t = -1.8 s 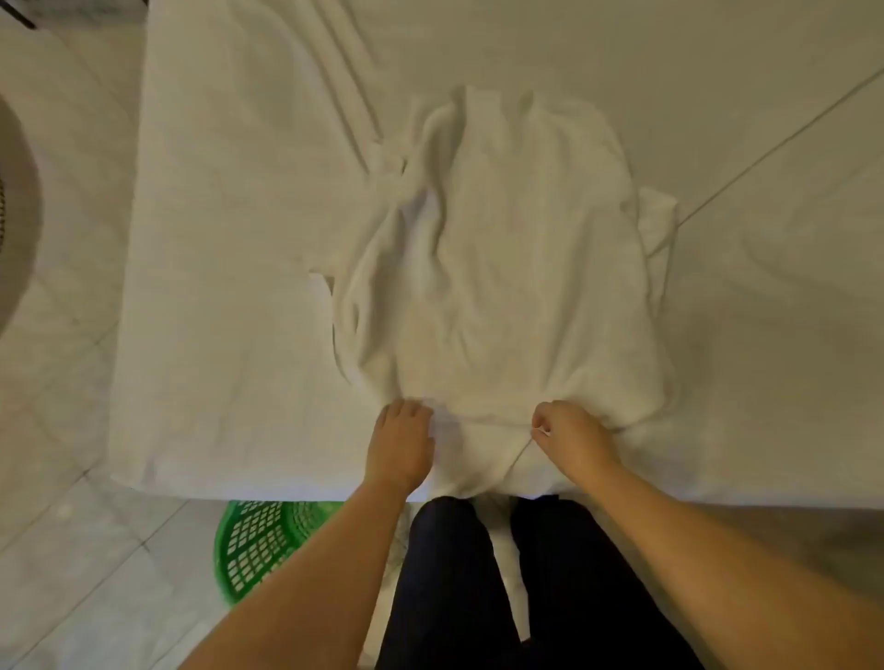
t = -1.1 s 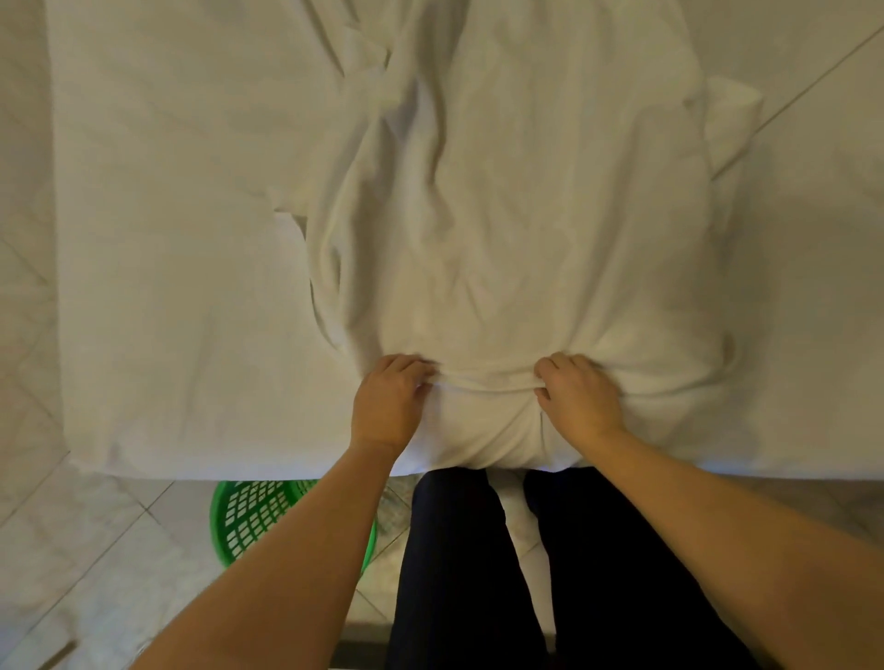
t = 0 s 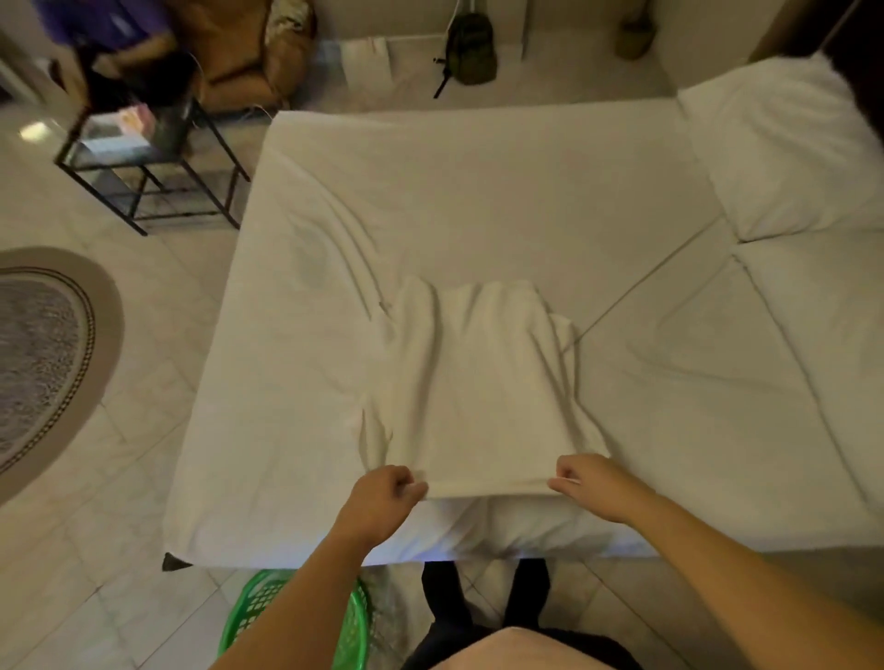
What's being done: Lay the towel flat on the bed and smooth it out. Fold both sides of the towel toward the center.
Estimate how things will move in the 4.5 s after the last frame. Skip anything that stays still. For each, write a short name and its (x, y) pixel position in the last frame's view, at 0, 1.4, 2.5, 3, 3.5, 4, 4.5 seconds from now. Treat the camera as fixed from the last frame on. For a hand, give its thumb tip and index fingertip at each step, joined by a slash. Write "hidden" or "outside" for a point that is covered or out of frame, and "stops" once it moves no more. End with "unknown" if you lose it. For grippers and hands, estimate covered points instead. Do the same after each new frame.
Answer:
white towel: (481, 390) (453, 222) (449, 284) (458, 338) (453, 347) stops
left hand: (423, 485)/(404, 502) (311, 98)/(295, 126) (304, 338)/(279, 356) (345, 426)/(337, 435) (366, 434)/(359, 427) (403, 394)/(396, 385) (514, 349)/(505, 340)
right hand: (551, 483)/(573, 490) (603, 63)/(624, 99) (596, 327)/(588, 325) (558, 418)/(553, 417) (543, 444)/(541, 431) (558, 415)/(558, 405) (624, 397)/(621, 389)

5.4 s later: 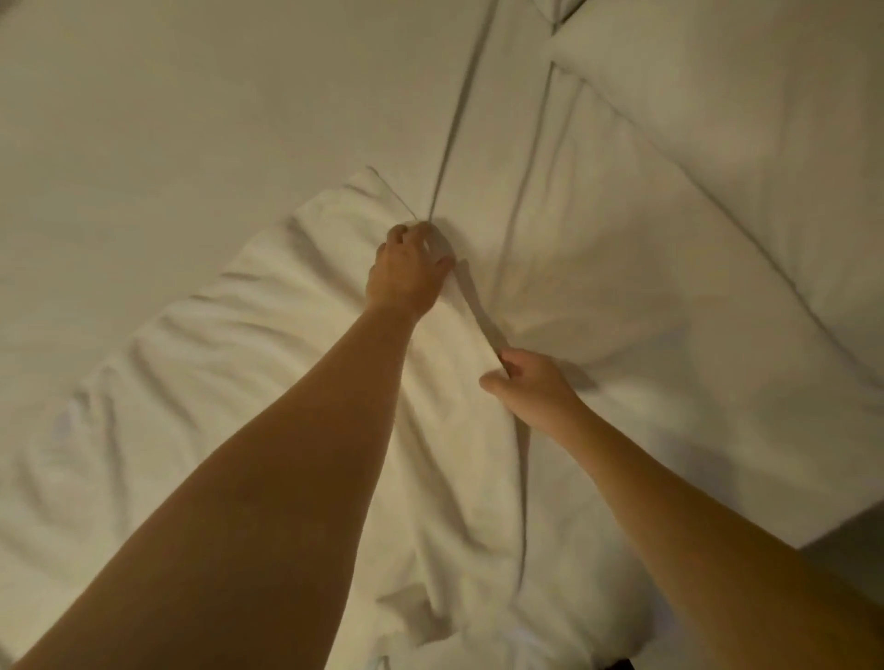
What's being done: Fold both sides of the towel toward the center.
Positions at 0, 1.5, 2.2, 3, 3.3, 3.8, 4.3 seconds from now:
white towel: (235, 414) (255, 554) (170, 585) (70, 649) (56, 660) (48, 649) (42, 646)
left hand: (453, 258)/(430, 231) (215, 326)/(178, 255) outside outside outside outside outside
right hand: (486, 383)/(490, 381) (501, 621)/(503, 614) outside outside outside outside outside

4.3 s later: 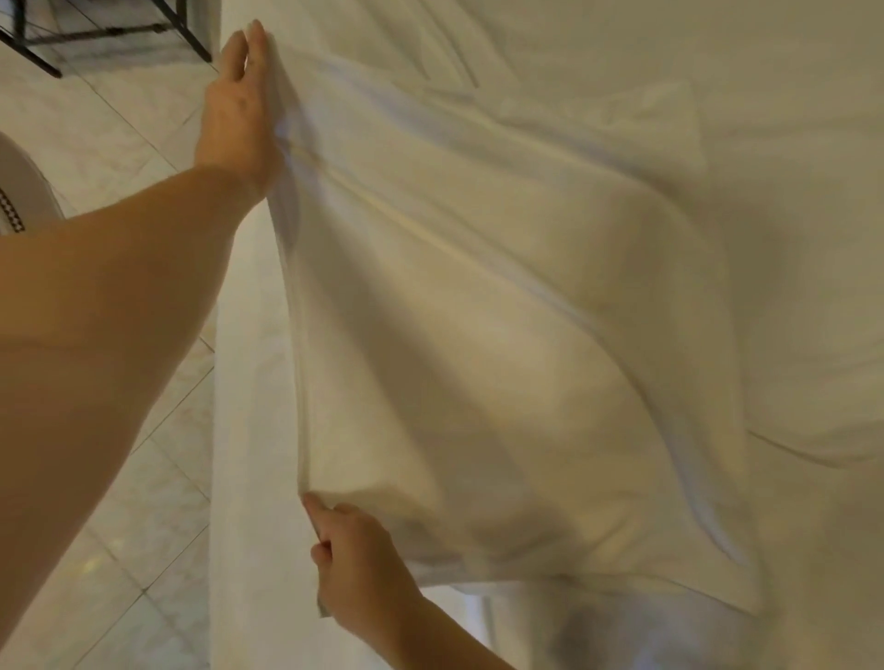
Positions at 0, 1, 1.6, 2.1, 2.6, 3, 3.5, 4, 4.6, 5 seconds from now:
white towel: (508, 332) (520, 350) (520, 350) (520, 350) (546, 383) (592, 378) (820, 314) (846, 335) (799, 313) (799, 313)
left hand: (280, 135)/(246, 23) (316, 222)/(292, 183) (404, 227)/(371, 180) (699, 152)/(671, 130) (723, 148)/(710, 140) (765, 105)/(742, 95) outside outside (837, 157)/(818, 140) (642, 165)/(630, 134)
right hand: (325, 537)/(310, 485) (342, 579)/(317, 524) (531, 538)/(499, 490) (755, 492)/(758, 441) (741, 507)/(758, 521) (815, 514)/(864, 540) outside outside outside (783, 471)/(790, 441)

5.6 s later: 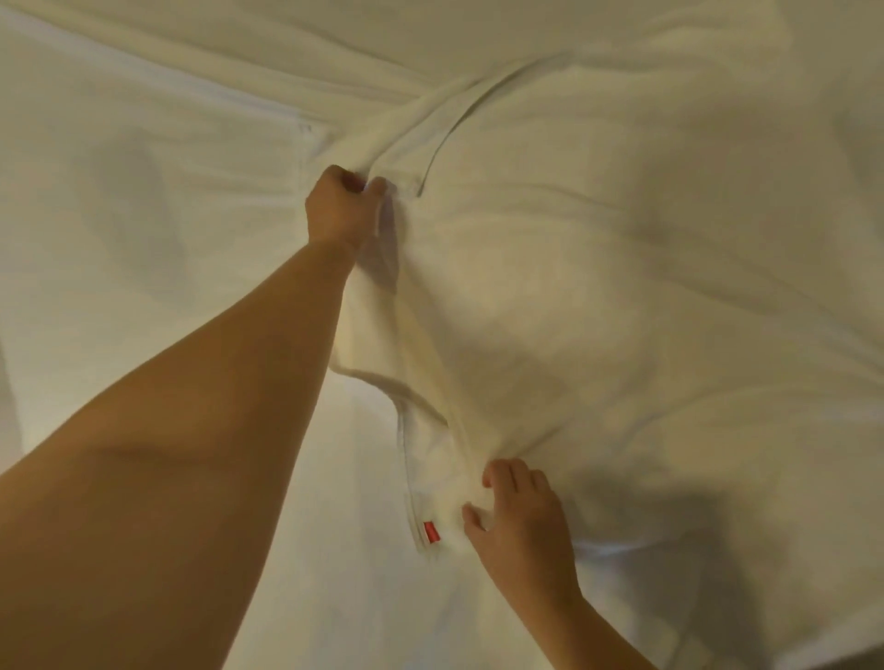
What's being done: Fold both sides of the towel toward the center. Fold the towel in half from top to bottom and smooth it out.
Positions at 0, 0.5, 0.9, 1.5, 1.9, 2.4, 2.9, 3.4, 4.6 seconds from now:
white towel: (601, 290) (606, 289) (607, 290) (585, 267) (577, 285) (577, 298) (577, 298) (594, 307) (709, 472)
left hand: (380, 182)/(363, 188) (373, 130)/(364, 145) (368, 177)/(379, 158) (311, 94)/(291, 66) (343, 211)/(325, 176) (326, 329)/(309, 303) (429, 490)/(408, 507) (466, 537)/(462, 548) outside
right hand: (473, 514)/(489, 493) (472, 524)/(495, 512) (493, 524)/(493, 511) (411, 533)/(416, 542) (407, 597)/(385, 551) (444, 627)/(406, 597) (622, 566)/(582, 529) (852, 496)/(835, 451) outside

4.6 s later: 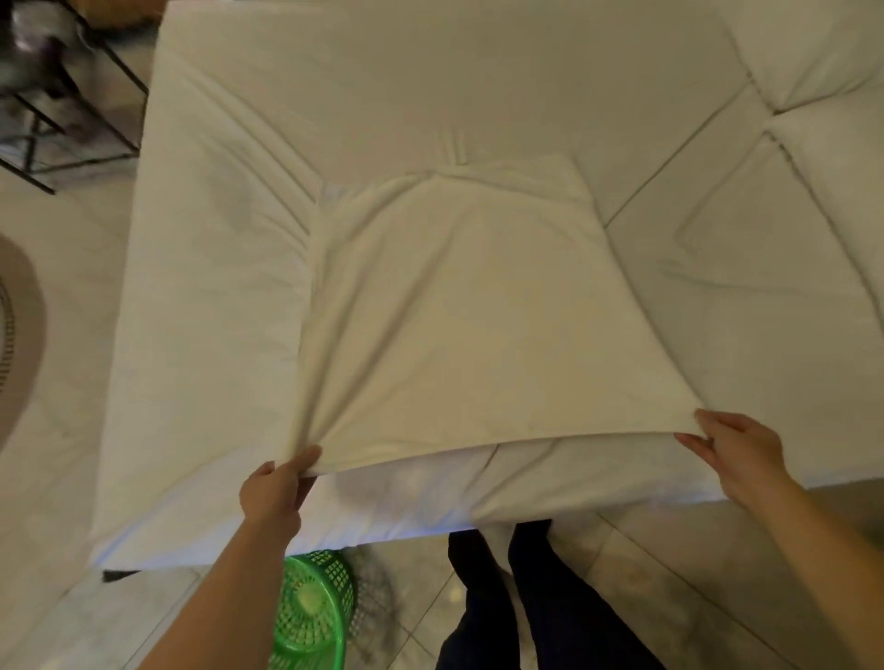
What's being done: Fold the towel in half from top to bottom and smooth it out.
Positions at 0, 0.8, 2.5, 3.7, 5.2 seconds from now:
white towel: (477, 315) (508, 390) (466, 294) (468, 307) (479, 299)
left hand: (319, 452)/(292, 462) (336, 581)/(324, 577) (293, 240)/(299, 238) (465, 235)/(456, 217) (525, 223)/(539, 218)
right hand: (696, 416)/(698, 417) (793, 491)/(793, 490) (583, 168)/(582, 169) (607, 289)/(614, 273) (598, 289)/(592, 285)

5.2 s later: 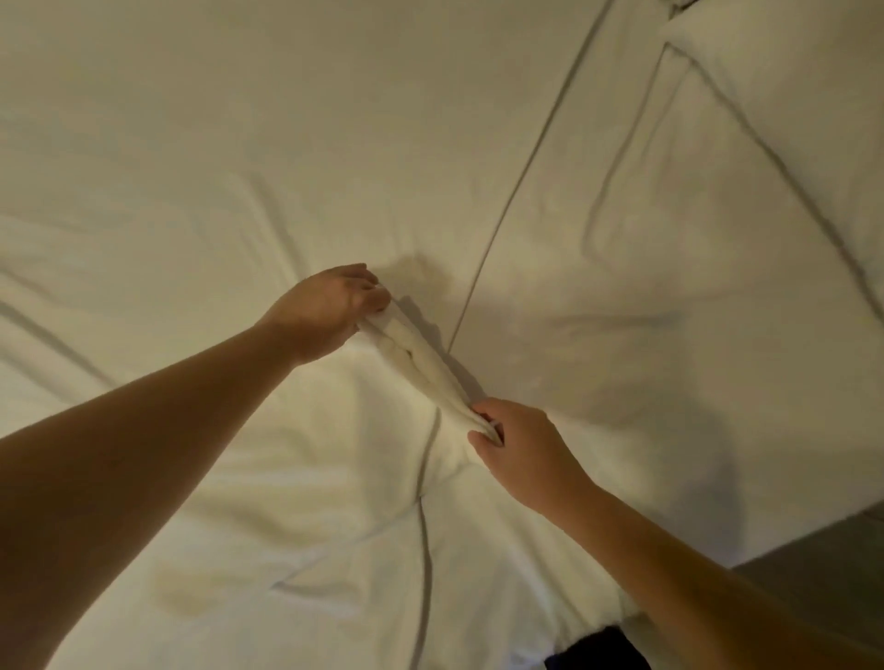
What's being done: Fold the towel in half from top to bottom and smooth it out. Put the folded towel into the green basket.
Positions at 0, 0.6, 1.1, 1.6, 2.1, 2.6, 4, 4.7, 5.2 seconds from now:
white towel: (331, 449) (246, 464) (199, 476) (180, 490) (180, 490) (180, 490) (178, 483) (171, 501) outside
left hand: (356, 323)/(371, 313) (118, 416)/(134, 419) outside/(29, 470) (10, 521)/(45, 477) (43, 540)/(38, 508) (85, 555)/(53, 531) (101, 532)/(46, 511) (93, 555)/(25, 525) outside
right hand: (473, 431)/(466, 416) (191, 597)/(191, 572) (52, 659)/(54, 644) outside/(93, 635) (123, 648)/(105, 620) (221, 505)/(219, 451) (204, 486)/(201, 430) (206, 498)/(186, 446) (200, 656)/(177, 583)

